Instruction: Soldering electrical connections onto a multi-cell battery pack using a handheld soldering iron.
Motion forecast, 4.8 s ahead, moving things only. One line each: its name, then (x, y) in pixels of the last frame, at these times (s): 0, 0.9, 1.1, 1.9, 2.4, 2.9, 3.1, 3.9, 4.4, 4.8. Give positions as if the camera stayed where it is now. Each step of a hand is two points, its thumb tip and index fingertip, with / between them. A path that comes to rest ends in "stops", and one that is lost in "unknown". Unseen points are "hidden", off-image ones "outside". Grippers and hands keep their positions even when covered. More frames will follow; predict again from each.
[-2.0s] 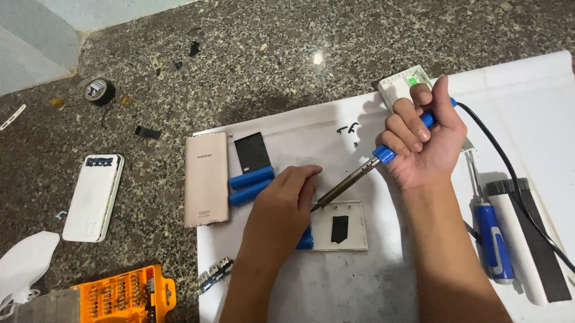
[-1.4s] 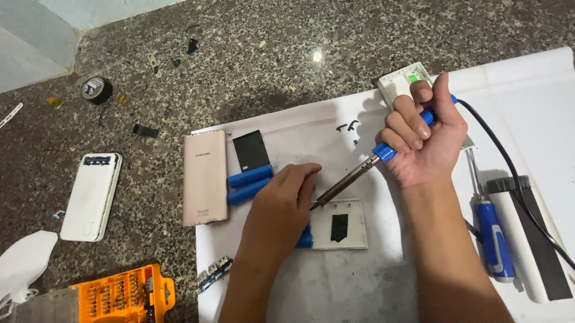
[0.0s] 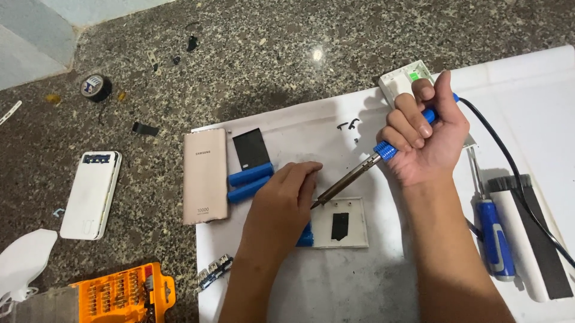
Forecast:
blue-handled soldering iron: (385, 151) (385, 150) (385, 150) (390, 148) (401, 151) (397, 152) (390, 150) (388, 149) (384, 149) (382, 151)
left hand: (314, 178)/(319, 165) (314, 178)/(319, 165) (314, 179)/(320, 166) (367, 141)/(370, 124) (443, 74)/(420, 114) (444, 79)/(419, 101) (420, 78)/(397, 88) (316, 154)/(308, 159) stops
right hand: (445, 75)/(429, 98) (443, 75)/(430, 97) (442, 75)/(430, 95) (444, 72)/(434, 94) (462, 75)/(449, 104) (458, 76)/(446, 103) (450, 71)/(440, 102) (446, 72)/(436, 102) (440, 74)/(430, 102) (440, 77)/(427, 103)

